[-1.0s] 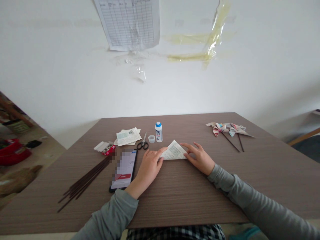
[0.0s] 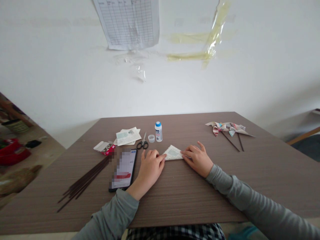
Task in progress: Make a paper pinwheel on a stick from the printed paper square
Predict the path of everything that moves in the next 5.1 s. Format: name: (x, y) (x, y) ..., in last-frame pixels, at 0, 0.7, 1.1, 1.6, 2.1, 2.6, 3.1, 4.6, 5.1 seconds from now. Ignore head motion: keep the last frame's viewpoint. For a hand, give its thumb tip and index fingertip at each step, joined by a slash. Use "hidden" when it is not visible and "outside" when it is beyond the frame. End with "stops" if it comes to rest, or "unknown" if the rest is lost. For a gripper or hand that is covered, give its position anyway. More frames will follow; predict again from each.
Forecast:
left hand: (161, 159)/(166, 157) (161, 158)/(166, 156) (160, 159)/(166, 156) (161, 159)/(166, 157) (168, 153)/(173, 153) (168, 153)/(175, 151) (169, 153)/(175, 151) (169, 152)/(175, 150) (173, 156)/(174, 150)

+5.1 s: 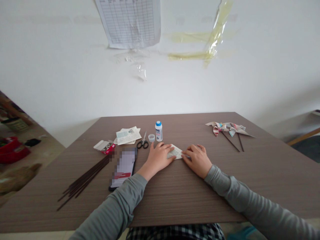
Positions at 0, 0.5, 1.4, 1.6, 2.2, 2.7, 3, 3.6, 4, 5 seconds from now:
left hand: (173, 156)/(174, 150) (176, 157)/(175, 149) (176, 158)/(175, 149) (176, 158)/(175, 149) (175, 158)/(175, 148) (170, 158)/(173, 147) (164, 159)/(168, 148) (155, 159)/(162, 150) (153, 159)/(160, 149) (169, 159)/(173, 152)
right hand: (183, 154)/(181, 155) (179, 156)/(181, 153) (193, 158)/(187, 148) (194, 158)/(183, 149) (176, 157)/(176, 151) stops

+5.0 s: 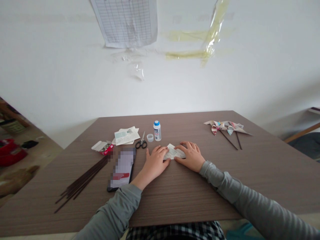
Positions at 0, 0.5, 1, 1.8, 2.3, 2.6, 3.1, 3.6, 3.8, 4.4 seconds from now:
left hand: (167, 159)/(171, 151) (166, 158)/(170, 153) (166, 158)/(170, 152) (170, 158)/(171, 152) (167, 158)/(169, 148) (164, 159)/(167, 150) (154, 160)/(161, 153) (148, 160)/(156, 151) (151, 158)/(159, 152) (159, 158)/(163, 155)
right hand: (174, 158)/(173, 149) (175, 158)/(173, 148) (186, 157)/(180, 146) (174, 156)/(172, 149) (174, 156)/(171, 148) (175, 156)/(172, 148) (175, 156)/(172, 148) (175, 156)/(172, 148) (175, 156)/(172, 148) (177, 156)/(175, 148)

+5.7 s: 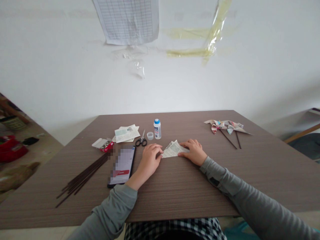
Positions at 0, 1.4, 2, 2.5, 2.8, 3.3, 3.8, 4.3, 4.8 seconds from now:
printed paper square: (174, 150) (175, 160) (172, 157) (171, 156) (171, 155) (171, 156) (171, 156) (171, 153) (171, 150)
left hand: (158, 155)/(163, 156) (163, 161)/(168, 156) (164, 158)/(166, 153) (164, 160)/(167, 152) (165, 160)/(168, 153) (169, 168)/(170, 154) (169, 174)/(170, 157) (166, 159)/(169, 157) (163, 156)/(165, 155)
right hand: (178, 153)/(177, 146) (180, 157)/(177, 152) (177, 161)/(171, 153) (178, 156)/(174, 155) (178, 156)/(172, 155) (179, 157)/(174, 157) (178, 169)/(175, 161) (178, 168)/(176, 162) (179, 152)/(178, 152)

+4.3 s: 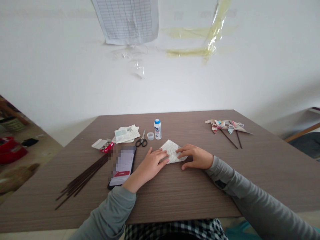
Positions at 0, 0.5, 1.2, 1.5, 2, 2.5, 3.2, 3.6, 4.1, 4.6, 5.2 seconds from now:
left hand: (166, 159)/(170, 157) (163, 156)/(166, 155) (159, 155)/(166, 152) (159, 154)/(165, 153) (159, 154)/(165, 152) (159, 154)/(165, 152) (159, 154)/(165, 152) (159, 154)/(165, 152) (160, 153)/(164, 153) (162, 151)/(164, 154) (163, 152)/(171, 147)
right hand: (179, 168)/(177, 162) (180, 152)/(179, 152) (179, 152)/(175, 151) (178, 151)/(175, 150) (180, 150)/(177, 151) stops

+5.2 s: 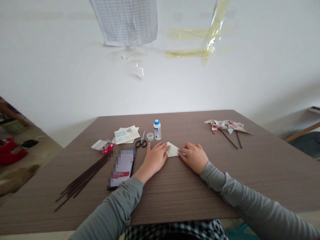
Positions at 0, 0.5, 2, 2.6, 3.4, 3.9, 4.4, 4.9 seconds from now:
left hand: (163, 153)/(171, 148) (165, 153)/(171, 148) (169, 156)/(171, 148) stops
right hand: (180, 152)/(177, 153) (180, 152)/(177, 152) (183, 155)/(176, 146) (191, 155)/(180, 148) (173, 155)/(179, 150) (181, 155)/(180, 148) (190, 155)/(183, 149) (183, 150)/(180, 150)

